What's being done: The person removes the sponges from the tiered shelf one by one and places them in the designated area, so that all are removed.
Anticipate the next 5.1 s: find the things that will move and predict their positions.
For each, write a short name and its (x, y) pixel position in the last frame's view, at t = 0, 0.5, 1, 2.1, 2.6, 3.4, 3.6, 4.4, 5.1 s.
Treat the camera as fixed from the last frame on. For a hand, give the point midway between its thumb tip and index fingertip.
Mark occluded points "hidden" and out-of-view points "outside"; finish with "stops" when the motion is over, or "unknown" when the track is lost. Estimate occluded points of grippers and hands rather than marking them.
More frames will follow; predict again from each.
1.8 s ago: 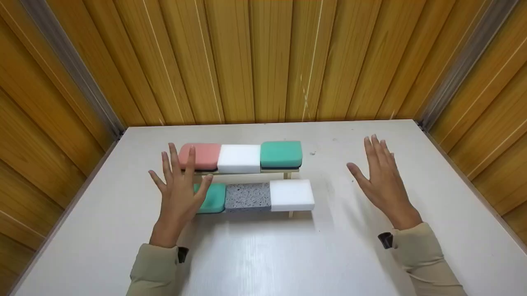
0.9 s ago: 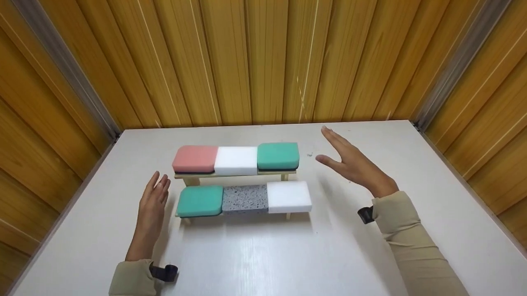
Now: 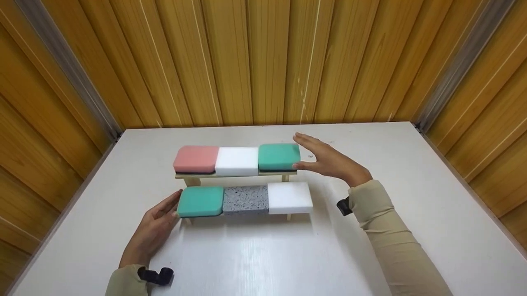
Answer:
green sponge: (279, 156) (279, 157) (280, 157) (290, 155) (298, 153) (318, 153) (320, 154) (321, 165) (321, 172)
right hand: (298, 154) (289, 159) (290, 160) (300, 159) (309, 156) (328, 156) (331, 158) (332, 167) (331, 174)

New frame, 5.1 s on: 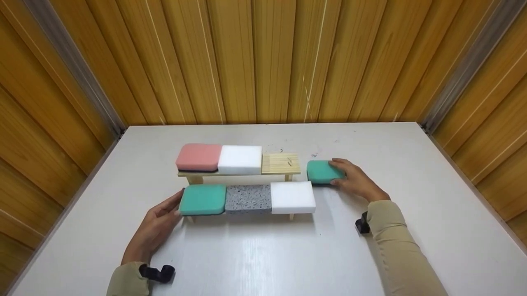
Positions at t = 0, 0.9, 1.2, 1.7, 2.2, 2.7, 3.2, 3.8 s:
right hand: (335, 174) (333, 177) (334, 174) (336, 168) (332, 160) (321, 155) (309, 154) unknown

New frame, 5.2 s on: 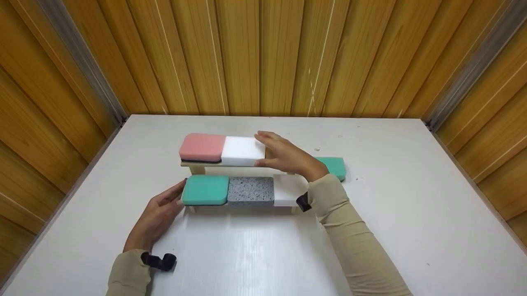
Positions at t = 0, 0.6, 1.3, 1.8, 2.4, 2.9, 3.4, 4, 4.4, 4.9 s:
white sponge: (244, 150) (244, 151) (244, 151) (247, 152) (251, 152) (260, 150) (268, 149) (279, 148) (288, 148) (299, 146)
right hand: (259, 152) (255, 153) (255, 155) (258, 157) (263, 156) (271, 154) (280, 152) (290, 151) (299, 151) (309, 150)

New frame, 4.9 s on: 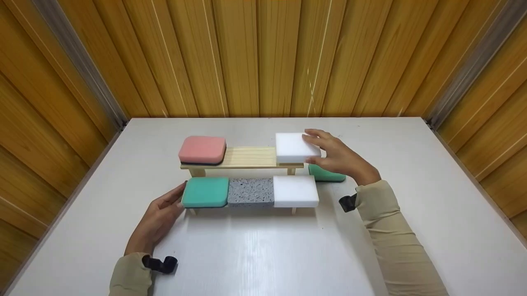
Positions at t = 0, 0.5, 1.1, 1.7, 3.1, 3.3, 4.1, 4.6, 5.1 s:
white sponge: (298, 147) (308, 147) (318, 149) (331, 148) (351, 155) (353, 156) (361, 159) (366, 160) (370, 161)
right hand: (309, 151) (319, 150) (329, 151) (341, 151) (364, 158) (365, 159) (374, 162) (379, 163) (382, 165)

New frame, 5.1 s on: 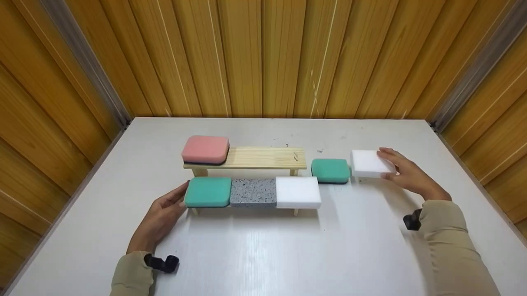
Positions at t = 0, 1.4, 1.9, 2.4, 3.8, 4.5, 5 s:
white sponge: (373, 164) (370, 171) (370, 172) (369, 171) stops
right hand: (386, 167) (381, 173) (379, 175) (380, 176) (374, 165) (362, 160) (350, 157)

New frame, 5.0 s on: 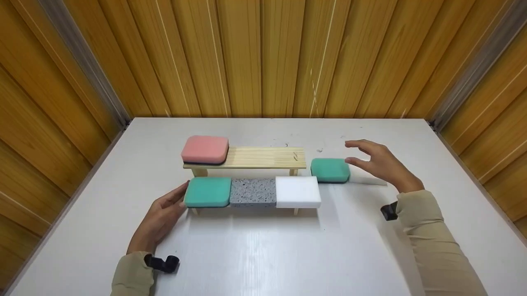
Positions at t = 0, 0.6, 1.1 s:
right hand: (350, 156) (338, 153) (323, 148)

